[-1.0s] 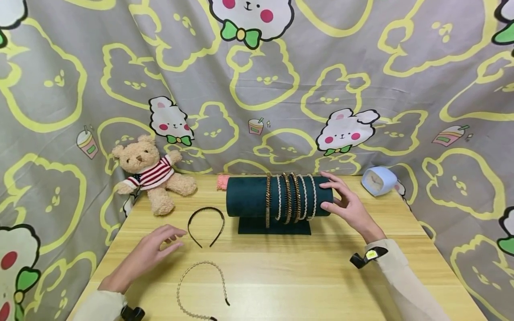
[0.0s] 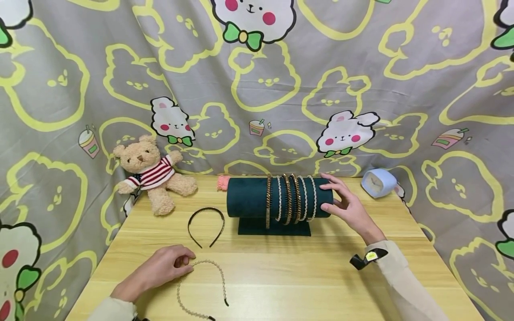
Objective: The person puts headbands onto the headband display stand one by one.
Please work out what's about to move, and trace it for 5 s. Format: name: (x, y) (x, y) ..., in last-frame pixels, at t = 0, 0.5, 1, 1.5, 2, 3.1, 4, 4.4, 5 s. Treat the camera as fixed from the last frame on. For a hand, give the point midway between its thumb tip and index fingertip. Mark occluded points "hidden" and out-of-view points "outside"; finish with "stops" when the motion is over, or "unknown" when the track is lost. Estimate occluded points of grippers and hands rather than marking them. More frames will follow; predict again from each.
white pearl headband: (201, 289) (200, 286) (197, 282) (198, 275) (197, 272) (185, 228) (209, 194) (221, 195) (228, 196)
left hand: (193, 267) (196, 263) (197, 256) (192, 256) (189, 248) (173, 217) (205, 189) (218, 188) (228, 186)

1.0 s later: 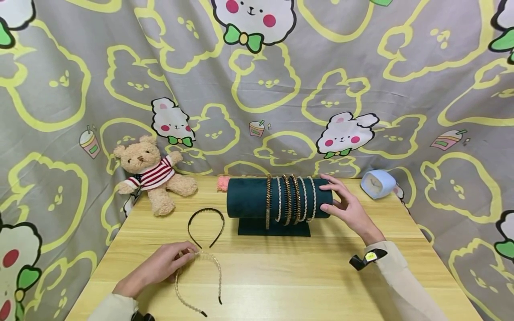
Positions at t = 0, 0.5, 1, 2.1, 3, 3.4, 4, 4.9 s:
white pearl headband: (198, 282) (199, 275) (197, 272) (185, 228) (210, 195) (222, 195) (228, 196) (232, 197)
left hand: (197, 257) (192, 256) (189, 248) (173, 217) (206, 189) (219, 188) (228, 187) (231, 194)

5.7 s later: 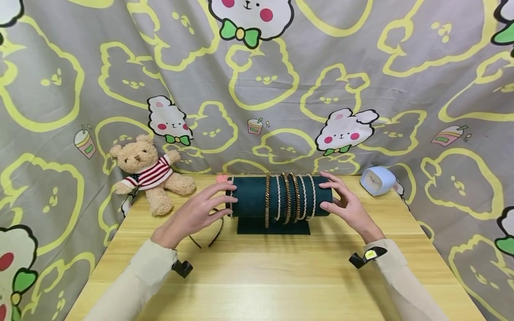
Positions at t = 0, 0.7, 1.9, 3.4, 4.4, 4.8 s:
white pearl headband: (232, 196) (240, 197) (259, 197) stops
left hand: (233, 209) (241, 208) (262, 208) (197, 205) (193, 221) (193, 220)

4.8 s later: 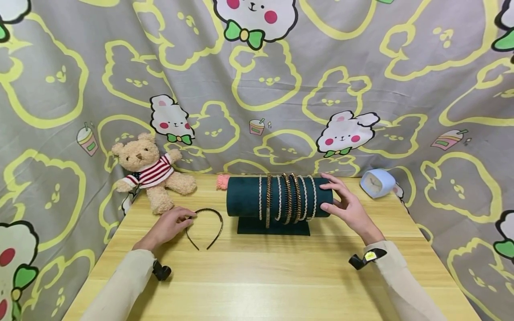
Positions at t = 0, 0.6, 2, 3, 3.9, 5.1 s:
black rhinestone headband: (204, 228) (197, 232) (192, 223) (203, 193) (223, 187) (231, 195)
left hand: (193, 219) (187, 220) (176, 212) (189, 192) (214, 188) (232, 197)

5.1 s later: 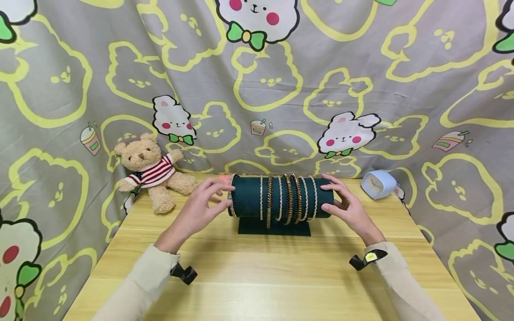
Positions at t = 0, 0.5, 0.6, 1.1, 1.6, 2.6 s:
black rhinestone headband: (232, 195) (233, 195) (234, 195) (235, 196) (241, 196) (251, 197)
left hand: (233, 197) (234, 201) (235, 202) (236, 203) (242, 203) (253, 204)

